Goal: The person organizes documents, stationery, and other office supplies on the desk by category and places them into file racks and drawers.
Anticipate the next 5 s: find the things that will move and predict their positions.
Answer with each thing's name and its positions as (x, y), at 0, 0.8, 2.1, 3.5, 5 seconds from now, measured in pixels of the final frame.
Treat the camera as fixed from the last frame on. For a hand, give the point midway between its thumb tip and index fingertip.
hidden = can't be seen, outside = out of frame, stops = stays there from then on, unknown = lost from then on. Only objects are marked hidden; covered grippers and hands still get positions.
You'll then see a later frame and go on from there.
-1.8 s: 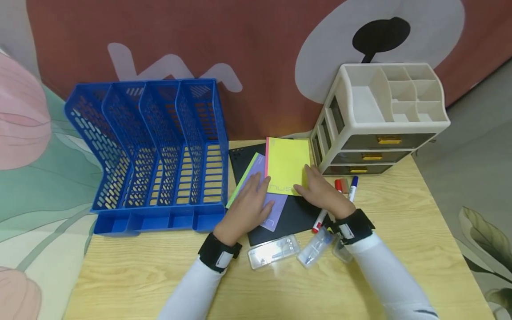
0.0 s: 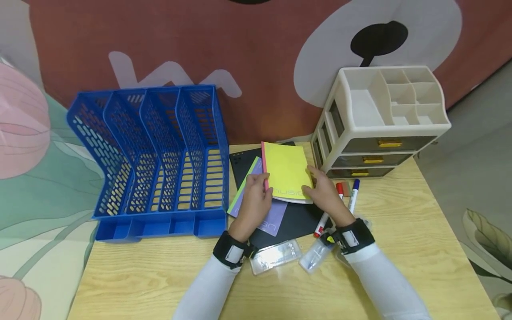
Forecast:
yellow notebook with pink spine: (286, 172) (288, 170) (275, 189) (227, 169) (173, 148)
left hand: (273, 181) (261, 178) (263, 182) (216, 176) (177, 171)
right hand: (309, 175) (306, 180) (294, 188) (309, 190) (322, 194)

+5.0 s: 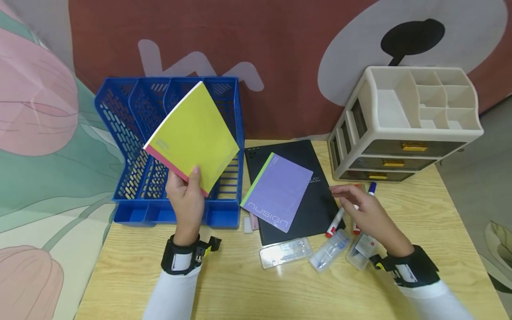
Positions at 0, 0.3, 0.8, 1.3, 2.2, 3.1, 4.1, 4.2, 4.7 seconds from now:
yellow notebook with pink spine: (194, 139) (192, 135) (207, 132) (218, 130) (223, 129) (230, 136) stops
left hand: (196, 161) (194, 158) (202, 146) (212, 140) (219, 140) (237, 158) (238, 153) (236, 150) (235, 143)
right hand: (338, 195) (337, 198) (340, 204) (343, 208) (348, 210) (357, 208) (363, 212) stops

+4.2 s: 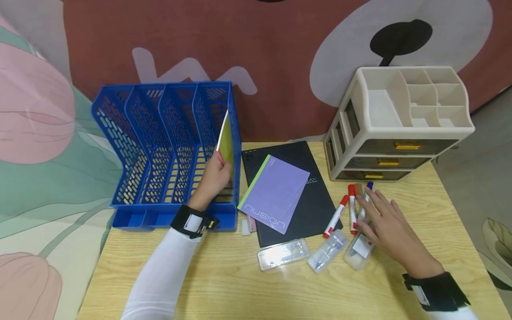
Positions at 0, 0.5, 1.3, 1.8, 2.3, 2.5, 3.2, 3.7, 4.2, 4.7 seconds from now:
left hand: (231, 153) (230, 146) (229, 148) (222, 160) (244, 183) (253, 186) (273, 192) (265, 188) (264, 184) (270, 185)
right hand: (360, 211) (362, 212) (357, 209) (338, 204) (314, 201) (308, 200) (293, 199) stops

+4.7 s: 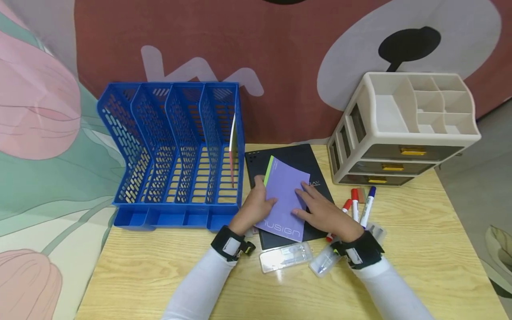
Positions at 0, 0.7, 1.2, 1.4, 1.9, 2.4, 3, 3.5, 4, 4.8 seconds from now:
purple notebook with green spine: (283, 197) (283, 188) (286, 190) (287, 192) (283, 198) (281, 201) (258, 183) (238, 183) (197, 181) (185, 157)
left hand: (273, 187) (271, 181) (273, 186) (271, 189) (266, 194) (269, 203) (246, 197) (223, 201) (190, 198) (185, 177)
right hand: (296, 201) (316, 179) (303, 182) (303, 185) (302, 187) (302, 189) (314, 193) (327, 199) (331, 204) (343, 211)

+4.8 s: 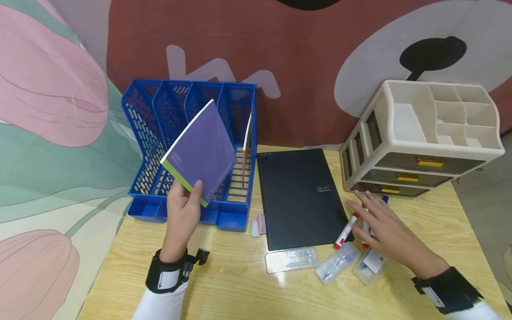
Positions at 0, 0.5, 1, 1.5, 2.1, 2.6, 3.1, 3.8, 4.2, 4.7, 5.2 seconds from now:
purple notebook with green spine: (202, 153) (216, 144) (223, 139) (231, 136) (240, 135) (244, 140) (249, 142) stops
left hand: (200, 172) (213, 162) (222, 155) (228, 148) (238, 146) (243, 154) (249, 156) (250, 154) (247, 155) (244, 175) (272, 196)
right hand: (354, 217) (361, 220) (370, 224) (377, 228) (381, 229) (380, 231) (380, 234) (379, 234) (372, 225) (359, 212) (345, 200)

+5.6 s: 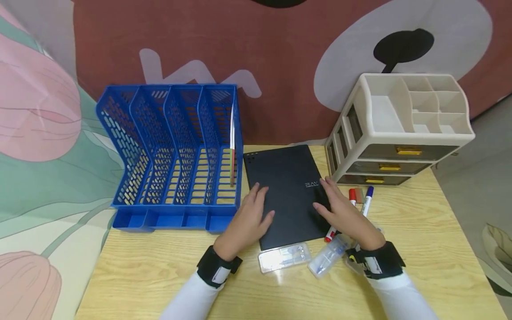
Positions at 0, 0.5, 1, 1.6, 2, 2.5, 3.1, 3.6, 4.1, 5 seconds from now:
black folder: (286, 196) (286, 196) (287, 194) (288, 189) (288, 189) (288, 189) (290, 184) (290, 181) (285, 184) (278, 186)
left hand: (273, 199) (264, 193) (265, 193) (262, 185) (264, 183) (269, 184) (267, 183) (264, 186) (259, 185) (257, 199)
right hand: (320, 192) (318, 191) (316, 192) (317, 195) (316, 196) (318, 194) (324, 180) (321, 175) (318, 182) (313, 186)

